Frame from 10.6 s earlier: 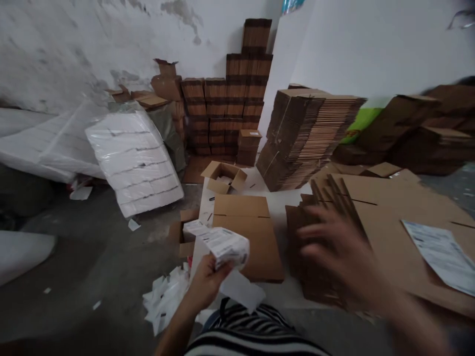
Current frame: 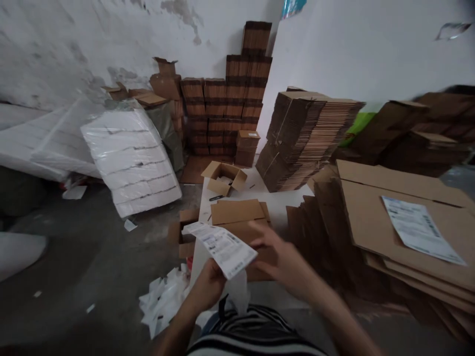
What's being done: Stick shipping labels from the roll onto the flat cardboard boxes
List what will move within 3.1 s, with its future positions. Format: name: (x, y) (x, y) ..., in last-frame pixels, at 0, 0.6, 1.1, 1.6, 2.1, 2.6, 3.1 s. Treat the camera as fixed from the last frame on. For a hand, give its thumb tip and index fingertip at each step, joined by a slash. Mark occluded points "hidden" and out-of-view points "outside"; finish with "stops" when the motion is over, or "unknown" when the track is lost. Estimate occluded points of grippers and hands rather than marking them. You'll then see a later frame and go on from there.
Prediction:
strip of shipping labels: (217, 244) (214, 259) (213, 271) (219, 243) (189, 251) (208, 261) (221, 237)
flat cardboard box: (242, 229) (242, 229) (252, 239) (407, 219) (407, 219) (407, 219) hidden
flat cardboard box: hidden hidden hidden (248, 237) (248, 237) (255, 233) (406, 215)
white shipping label: (230, 251) (266, 240) (250, 248) (424, 221) (424, 221) (424, 221) hidden
white shipping label: hidden hidden hidden (233, 246) (264, 239) (247, 245) (426, 227)
right hand: (260, 258)/(258, 228) (263, 218)/(262, 221) (284, 236)/(289, 229) (274, 263)/(270, 232) (256, 224)/(257, 225) (283, 236)/(290, 227) (274, 254)/(273, 224)

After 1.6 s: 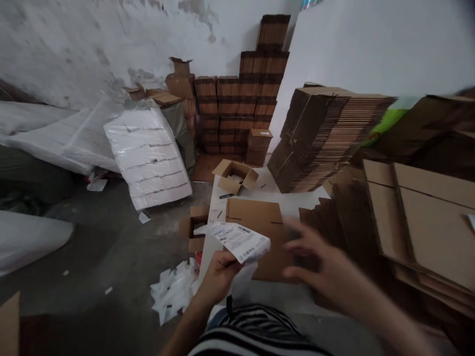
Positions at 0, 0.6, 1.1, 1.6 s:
strip of shipping labels: (230, 239) (199, 246) (217, 256) (231, 234)
flat cardboard box: (261, 233) (261, 233) (266, 232) (444, 222)
white shipping label: (245, 242) (275, 239) (257, 243) (469, 237)
left hand: (245, 264)/(250, 259) (197, 245)/(198, 239) (220, 248)/(224, 248) (239, 259)/(242, 255)
right hand: (286, 263)/(283, 232) (268, 223)/(268, 225) (295, 237)/(303, 228) (286, 254)/(286, 223)

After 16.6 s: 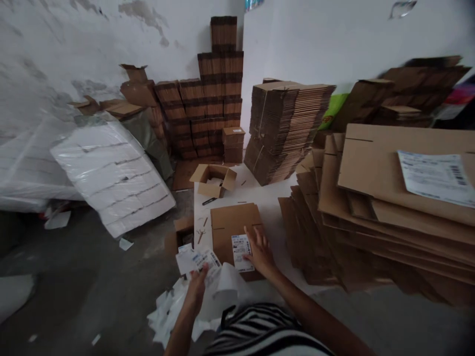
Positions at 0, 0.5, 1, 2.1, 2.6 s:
strip of shipping labels: (206, 265) (210, 264) (210, 249) hidden hidden
flat cardboard box: (236, 237) (250, 212) (457, 171) stops
flat cardboard box: hidden hidden (237, 235) (237, 235) (278, 209)
white shipping label: (242, 252) (256, 237) (463, 176) stops
white shipping label: hidden hidden (217, 251) (247, 249) (281, 234)
left hand: (203, 261)/(204, 258) (209, 258)/(209, 255) (231, 269)/(228, 251) unknown
right hand: (248, 251)/(248, 234) (283, 239)/(283, 221) (252, 246)/(246, 225) (252, 247)/(254, 243) (359, 222)/(354, 203)

